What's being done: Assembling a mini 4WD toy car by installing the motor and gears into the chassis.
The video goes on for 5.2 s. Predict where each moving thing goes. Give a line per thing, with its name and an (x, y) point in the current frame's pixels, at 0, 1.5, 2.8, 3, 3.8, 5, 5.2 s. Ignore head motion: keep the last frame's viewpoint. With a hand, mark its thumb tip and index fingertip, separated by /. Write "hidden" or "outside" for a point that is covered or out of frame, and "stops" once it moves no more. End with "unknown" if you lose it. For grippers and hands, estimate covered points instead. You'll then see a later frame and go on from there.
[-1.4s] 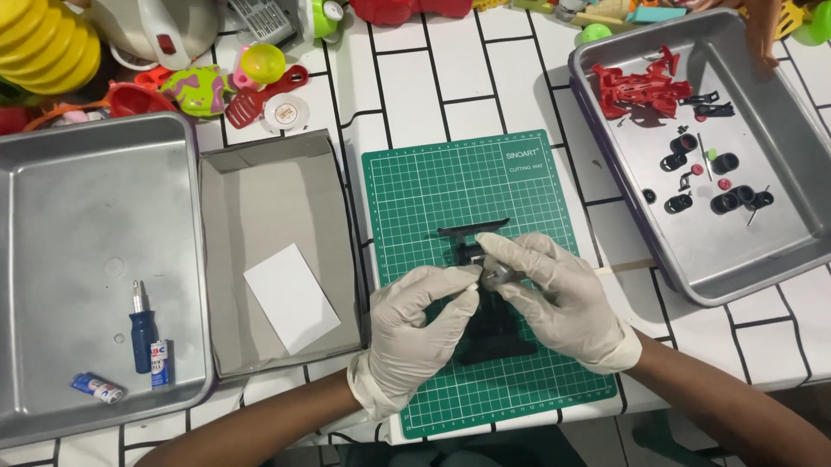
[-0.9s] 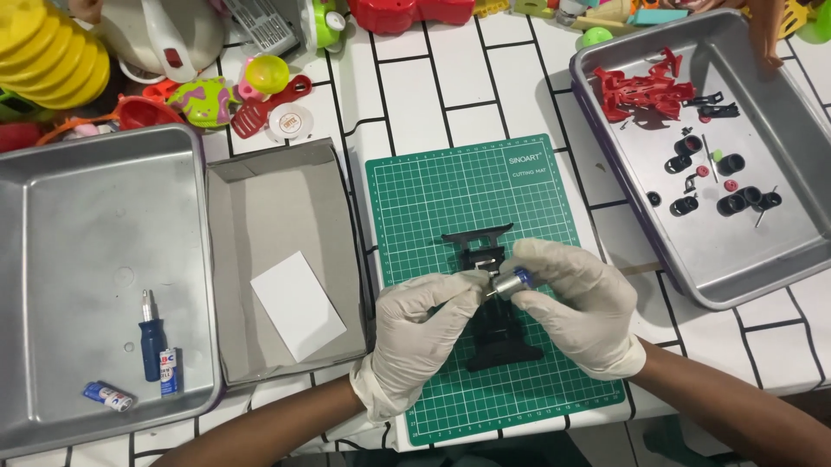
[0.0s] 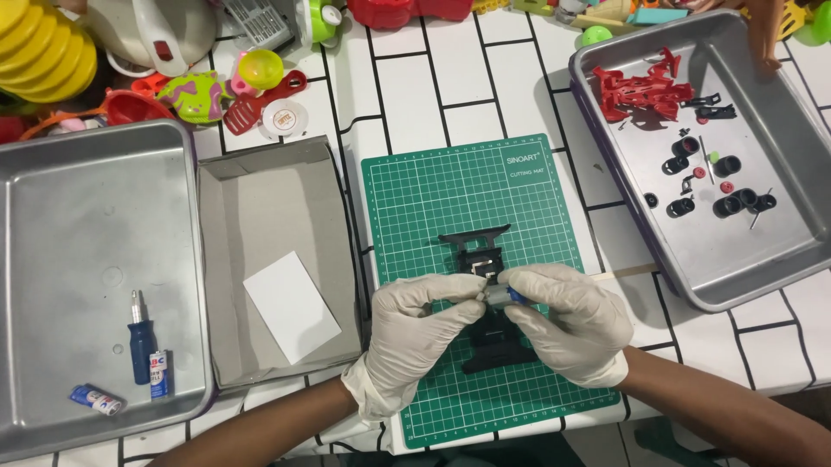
small silver motor with blue end cap: (503, 296) (504, 316) (501, 320) (499, 322) (492, 295) (478, 269) (477, 271)
left hand: (486, 307)/(483, 282) (498, 358)/(491, 306) (501, 353)/(488, 313) (466, 353)/(480, 318) (486, 304)/(480, 295) (510, 343)/(454, 236) (508, 343)/(453, 236)
right hand: (509, 303)/(513, 275) (510, 323)/(512, 292) (510, 330)/(510, 293) (508, 328)/(513, 294) (494, 304)/(490, 283) (497, 282)/(483, 270) (497, 282)/(478, 271)

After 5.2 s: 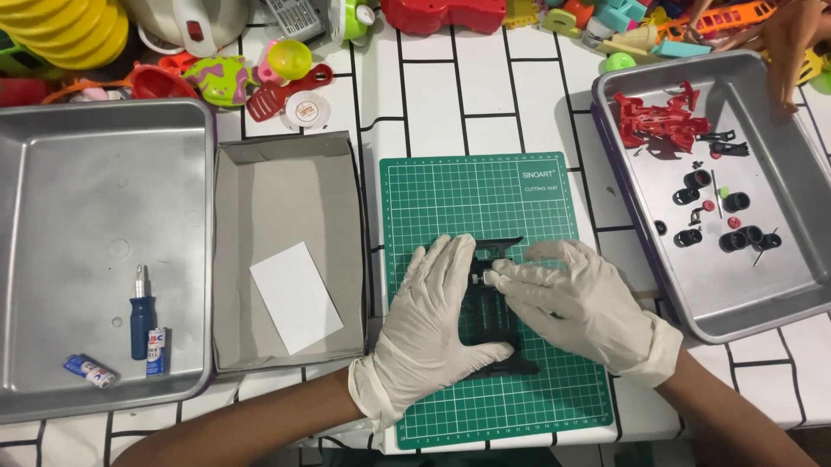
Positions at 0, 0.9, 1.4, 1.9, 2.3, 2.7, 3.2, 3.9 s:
left hand: (514, 352)/(470, 241) (514, 353)/(468, 243) (516, 354)/(468, 240) (515, 346)/(472, 242) (492, 318)/(492, 263) (485, 303)/(476, 234) (477, 308)/(480, 252) (516, 337)/(489, 252)
right hand: (508, 291)/(491, 278) (497, 293)/(496, 284) (512, 286)/(497, 278) (541, 244)/(531, 227) (539, 243)/(524, 233) (514, 272)/(504, 229) (496, 303)/(478, 242) (677, 215)/(669, 178)

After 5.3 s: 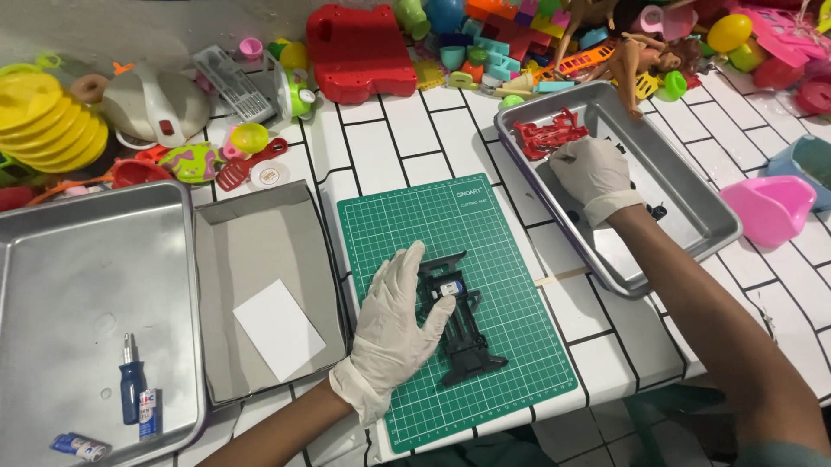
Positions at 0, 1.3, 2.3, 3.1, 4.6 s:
left hand: (450, 297)/(419, 246) (464, 337)/(466, 344) (458, 337)/(461, 336) (459, 333)/(460, 340) (465, 332)/(465, 332)
right hand: (561, 161)/(556, 165) (490, 267)/(482, 264) (489, 343)/(473, 332) (506, 325)/(478, 327) (520, 322)/(483, 311)

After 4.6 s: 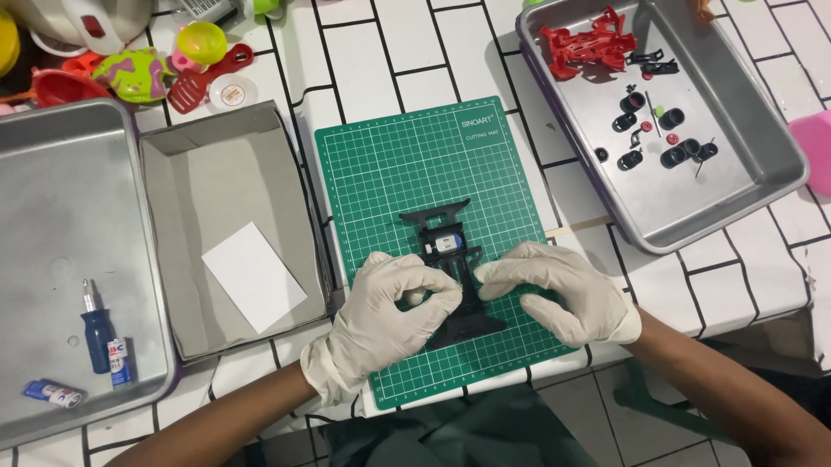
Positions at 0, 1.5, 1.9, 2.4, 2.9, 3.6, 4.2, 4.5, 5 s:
blue and white AA battery: (119, 362) (119, 362) (119, 362) (127, 346) (216, 309) (477, 251) (463, 265) (461, 267) (460, 277)
blue and white AA battery: (53, 392) (32, 373) (77, 377) (100, 361) (186, 325) (435, 299) hidden hidden hidden
left hand: (457, 297)/(457, 297) (39, 383)/(36, 377) (94, 356)/(77, 387) (128, 363)/(115, 382) (211, 309)/(212, 305) (483, 294)/(444, 299) (488, 330)/(477, 303) (485, 329)/(478, 305) (489, 333)/(468, 302)
right hand: (522, 289)/(480, 275) (561, 220)/(526, 212) (572, 214)/(525, 203) (567, 218)/(528, 207) (551, 226)/(522, 214) (487, 243)/(490, 222) (461, 264)/(464, 250) (459, 260)/(459, 247) (459, 271)/(456, 259)

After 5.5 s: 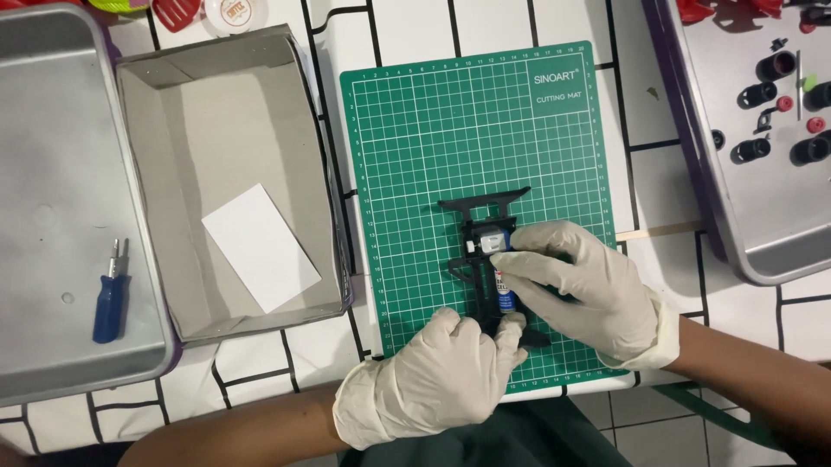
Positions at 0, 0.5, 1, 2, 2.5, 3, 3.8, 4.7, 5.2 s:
small silver motor with blue end cap: (493, 243) (493, 243) (493, 243) (493, 243) (493, 243) (433, 212) (490, 315) stops
black toy car chassis: (490, 272) (490, 272) (490, 272) (490, 272) (490, 272) (466, 220) (502, 290) (500, 278) (500, 278)
blue and white AA battery: (504, 288) (503, 284) (503, 284) (503, 284) (503, 284) (483, 214) (504, 280) stops
blue and white AA battery: hidden (483, 344) (519, 290) (485, 286) (480, 275) (479, 231) (515, 280) (503, 272) (506, 279)
left hand: (528, 349)/(512, 315) (540, 341)/(511, 263) (543, 374)/(488, 202) (522, 373)/(468, 205) (522, 370)/(474, 212) (492, 292)/(420, 215) (491, 258)/(459, 245) (479, 241)/(439, 277) (476, 251)/(434, 280)
right hand: (506, 273)/(501, 265) (564, 272)/(561, 267) (535, 302)/(547, 275) (504, 323)/(481, 301) (488, 312)/(478, 295) (543, 273)/(562, 178) (548, 239)/(545, 212) (501, 286)/(518, 234) (509, 301)/(519, 249)

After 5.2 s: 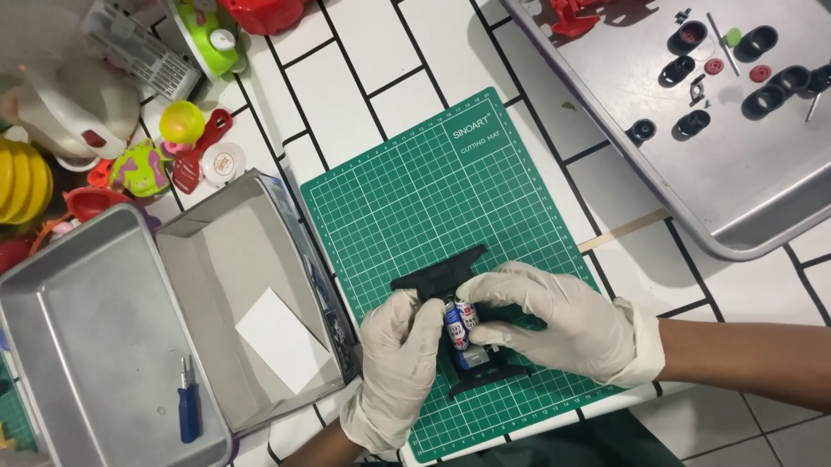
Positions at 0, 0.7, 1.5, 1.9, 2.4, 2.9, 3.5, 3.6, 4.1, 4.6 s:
left hand: (435, 302)/(401, 339) (462, 320)/(451, 286) stops

